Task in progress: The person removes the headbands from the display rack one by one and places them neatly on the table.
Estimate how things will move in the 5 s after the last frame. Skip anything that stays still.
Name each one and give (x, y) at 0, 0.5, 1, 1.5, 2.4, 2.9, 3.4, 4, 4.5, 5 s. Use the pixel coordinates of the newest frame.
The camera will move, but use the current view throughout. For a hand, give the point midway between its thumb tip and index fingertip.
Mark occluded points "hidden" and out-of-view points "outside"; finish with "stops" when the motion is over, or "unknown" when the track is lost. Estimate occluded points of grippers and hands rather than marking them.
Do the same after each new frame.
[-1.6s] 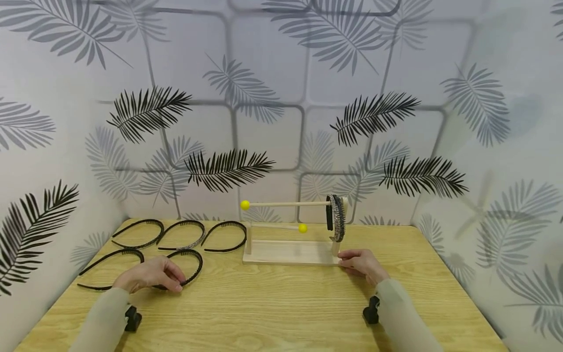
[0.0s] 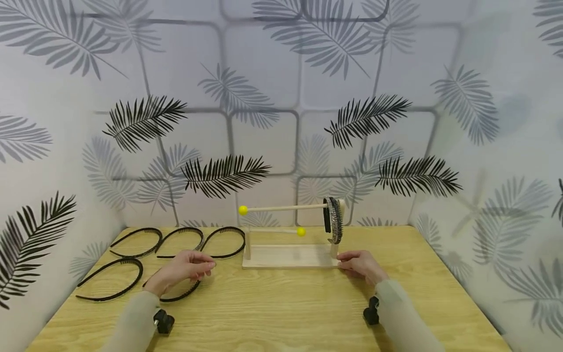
left hand: (222, 257) (238, 247) (258, 241) (270, 235) (296, 233) (305, 231) (318, 228) (330, 227) (338, 228) (330, 224)

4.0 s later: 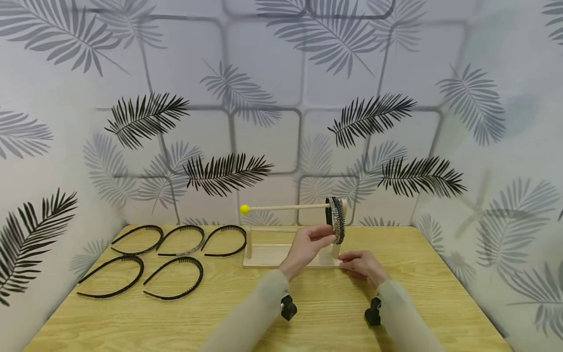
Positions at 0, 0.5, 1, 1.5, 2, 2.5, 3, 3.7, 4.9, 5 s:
silver rhinestone headband: (334, 212) (334, 212) (328, 211) (309, 211) (292, 210) (279, 208) (266, 207) (247, 203) (232, 229) (233, 232)
left hand: (332, 227) (340, 228) (332, 224) (314, 220) (296, 219) (280, 218) (267, 215) (250, 211) (234, 237) (234, 241)

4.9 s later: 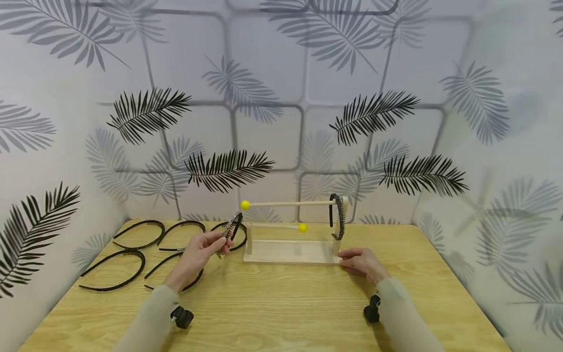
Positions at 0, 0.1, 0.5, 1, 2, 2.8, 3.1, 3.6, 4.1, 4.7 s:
silver rhinestone headband: (233, 226) (234, 229) (237, 237) (244, 265) (249, 283) stops
left hand: (235, 233) (235, 237) (231, 247) (227, 277) (228, 291) (228, 289) (237, 278) (253, 254) (267, 245) (286, 234)

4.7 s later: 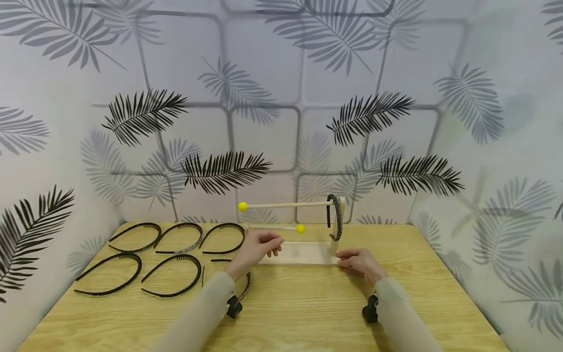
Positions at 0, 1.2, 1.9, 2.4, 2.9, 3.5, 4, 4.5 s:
dark gray beaded headband: (338, 209) (338, 209) (338, 209) (337, 209) (327, 209) (308, 209) (297, 210) (277, 207)
left hand: (284, 235) (319, 233) (334, 224) (339, 224) (332, 225) (315, 222) (304, 218) (285, 216)

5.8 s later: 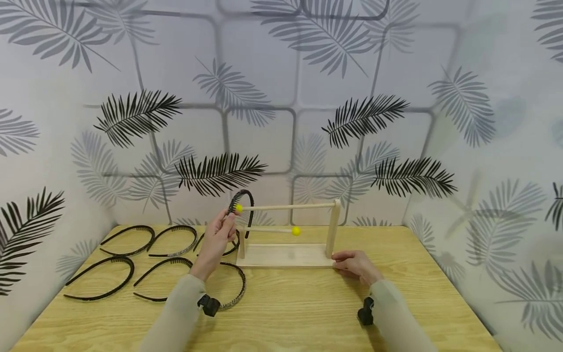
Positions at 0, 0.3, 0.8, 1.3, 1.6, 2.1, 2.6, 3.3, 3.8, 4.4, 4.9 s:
dark gray beaded headband: (238, 196) (235, 194) (233, 191) (228, 196) (228, 198) (243, 213) (273, 240) (292, 264) (301, 283) stops
left hand: (242, 209) (240, 209) (239, 207) (237, 209) (242, 218) (258, 243) (276, 271) (281, 294) (283, 302) (277, 305) (276, 301)

